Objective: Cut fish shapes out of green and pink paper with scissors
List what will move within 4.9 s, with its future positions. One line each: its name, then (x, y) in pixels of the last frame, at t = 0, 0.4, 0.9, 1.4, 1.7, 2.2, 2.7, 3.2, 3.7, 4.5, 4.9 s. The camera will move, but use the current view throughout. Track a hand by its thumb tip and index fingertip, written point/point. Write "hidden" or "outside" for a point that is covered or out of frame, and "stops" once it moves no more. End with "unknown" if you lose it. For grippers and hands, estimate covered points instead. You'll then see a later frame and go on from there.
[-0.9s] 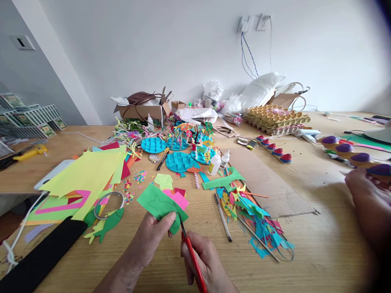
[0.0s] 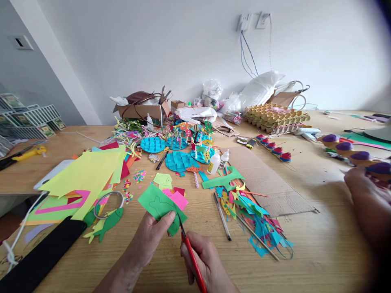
green paper with fish outline: (161, 206) (162, 207) (161, 208) (161, 209) (161, 209) (166, 211) (169, 213) stops
red-handled scissors: (191, 251) (191, 252) (190, 254) (190, 253) (188, 252) (192, 253) (195, 253) (196, 254) stops
left hand: (174, 212)/(173, 215) (175, 212)/(175, 210) (173, 213)/(172, 217) (174, 213)/(171, 221) (173, 212)/(168, 223) (178, 213)/(173, 225) (179, 215)/(173, 224) (181, 217)/(176, 226) (184, 215)/(175, 226) (187, 217)/(178, 230) (186, 217)/(178, 229)
right hand: (180, 241)/(188, 262) (179, 245)/(190, 262) (179, 243)/(190, 264) (179, 243)/(188, 264) (178, 243)/(187, 263) (182, 239)/(177, 257) stops

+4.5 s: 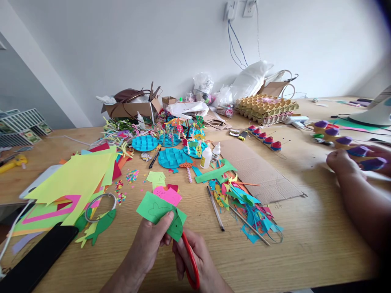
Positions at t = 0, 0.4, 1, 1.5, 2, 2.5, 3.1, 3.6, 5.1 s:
green paper with fish outline: (161, 212) (162, 211) (161, 213) (159, 214) (160, 215) (159, 215) (160, 215) (161, 215) (160, 220)
left hand: (177, 213)/(169, 226) (177, 212)/(169, 225) (173, 213)/(168, 222) (173, 213)/(167, 220) (173, 214)/(167, 222) (173, 217)/(162, 225) (175, 217)/(166, 227) (176, 216)/(169, 226) (173, 226)/(163, 231)
right hand: (176, 235)/(168, 252) (177, 235)/(168, 252) (176, 237)/(172, 254) (175, 239)/(178, 258) (175, 239)/(179, 259) (176, 242)/(179, 261) (176, 239)/(181, 260) (177, 238)/(182, 260) (177, 247)/(182, 268)

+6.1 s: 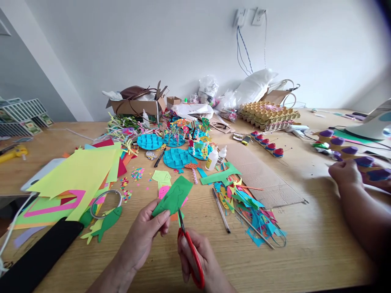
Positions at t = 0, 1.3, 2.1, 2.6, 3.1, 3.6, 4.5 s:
green paper with fish outline: (173, 198) (162, 206) (165, 211) (166, 212) (168, 213) stops
red-handled scissors: (191, 247) (175, 251) (176, 254) (176, 255) stops
left hand: (173, 211)/(169, 217) (154, 211)/(152, 226) (159, 213)/(158, 225) (160, 213)/(159, 224) stops
right hand: (181, 234)/(181, 255) (162, 241)/(170, 264) (162, 244)/(169, 268) (164, 245)/(170, 268) (166, 246)/(174, 270) (166, 249)/(178, 271) (166, 250)/(178, 269)

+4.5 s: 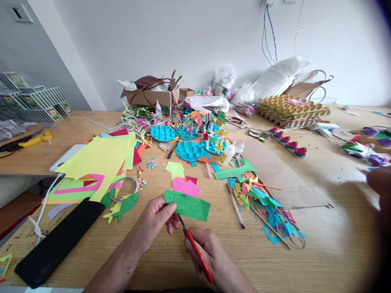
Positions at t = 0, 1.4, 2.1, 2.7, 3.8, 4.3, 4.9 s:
green paper with fish outline: (187, 205) (195, 201) (188, 186) (191, 187) (194, 193) stops
red-handled scissors: (195, 245) (220, 194) (212, 235) (215, 232) stops
left hand: (180, 204)/(178, 213) (192, 209)/(190, 217) (195, 192)/(192, 194) (197, 195)/(193, 200) (201, 198)/(198, 209) (201, 199)/(201, 206) (201, 198)/(199, 205)
right hand: (183, 237)/(194, 256) (204, 200)/(209, 194) (204, 227)/(206, 245) (208, 226)/(205, 242) (208, 222)/(200, 239) stops

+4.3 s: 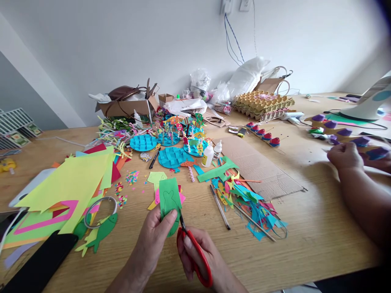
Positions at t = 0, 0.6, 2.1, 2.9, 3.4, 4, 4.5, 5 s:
left hand: (177, 210)/(178, 218) (178, 209)/(177, 217) (177, 211)/(174, 223) (177, 211)/(176, 221) (172, 207)/(175, 212) (176, 210)/(180, 209) (175, 210)/(176, 216) (176, 212)/(179, 213)

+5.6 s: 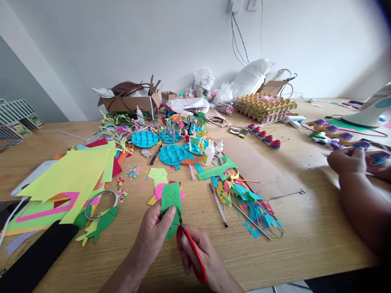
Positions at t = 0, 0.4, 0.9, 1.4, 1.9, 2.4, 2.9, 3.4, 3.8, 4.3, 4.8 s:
left hand: (177, 208)/(177, 214) (176, 206)/(179, 212) (176, 207)/(178, 211) (175, 207)/(177, 213) (177, 209)/(176, 217) (176, 208)/(181, 201) (175, 206)/(180, 204) (175, 207)/(180, 203) (176, 209)/(177, 214) (175, 209)/(177, 214) (174, 211)/(173, 219)
right hand: (181, 233)/(183, 253) (181, 231)/(183, 254) (182, 232)/(184, 254) (181, 232)/(184, 254) (181, 233)/(184, 253) (180, 233)/(185, 254) (178, 233)/(184, 254) (179, 236)/(184, 257) (179, 237)/(183, 256) (175, 239)/(187, 254) (178, 236)/(186, 256)

